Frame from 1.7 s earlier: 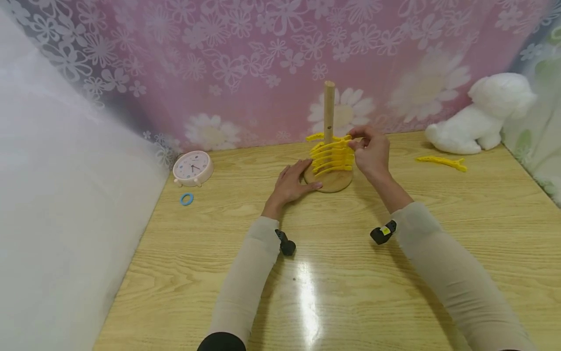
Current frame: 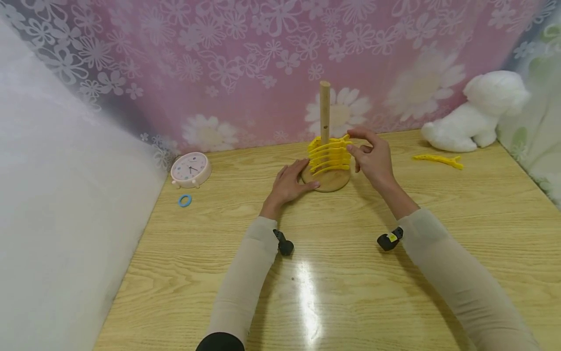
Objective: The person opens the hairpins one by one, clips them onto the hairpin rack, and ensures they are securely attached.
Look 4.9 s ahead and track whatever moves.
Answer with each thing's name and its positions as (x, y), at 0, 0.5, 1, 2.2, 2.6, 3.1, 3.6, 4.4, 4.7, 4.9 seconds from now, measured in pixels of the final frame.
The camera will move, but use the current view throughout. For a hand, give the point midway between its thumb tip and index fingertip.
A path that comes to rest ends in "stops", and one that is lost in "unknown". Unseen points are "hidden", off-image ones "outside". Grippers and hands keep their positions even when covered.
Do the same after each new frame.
yellow hairpin: (438, 159) (438, 159) (438, 159) (438, 159) (435, 160) (434, 159) (404, 139) (354, 133) (336, 133) (331, 133)
right hand: (352, 139) (358, 141) (394, 146) (457, 158) (451, 160) (451, 157) (427, 143) (377, 137) (359, 136) (353, 135)

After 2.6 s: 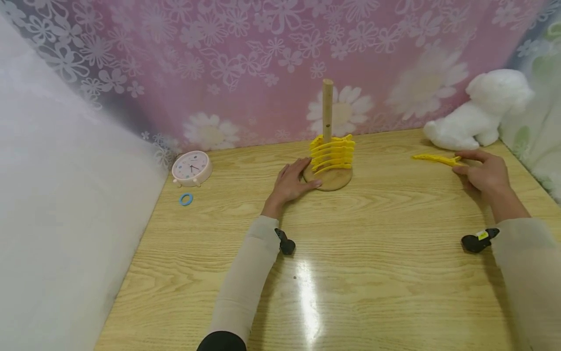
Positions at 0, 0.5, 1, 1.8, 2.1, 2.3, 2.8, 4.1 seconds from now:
yellow hairpin: (438, 159) (437, 158) (407, 137) (357, 132) (339, 132) (334, 132) stops
right hand: (454, 159) (454, 156) (429, 142) (380, 136) (362, 135) (356, 134) (353, 136) (350, 132)

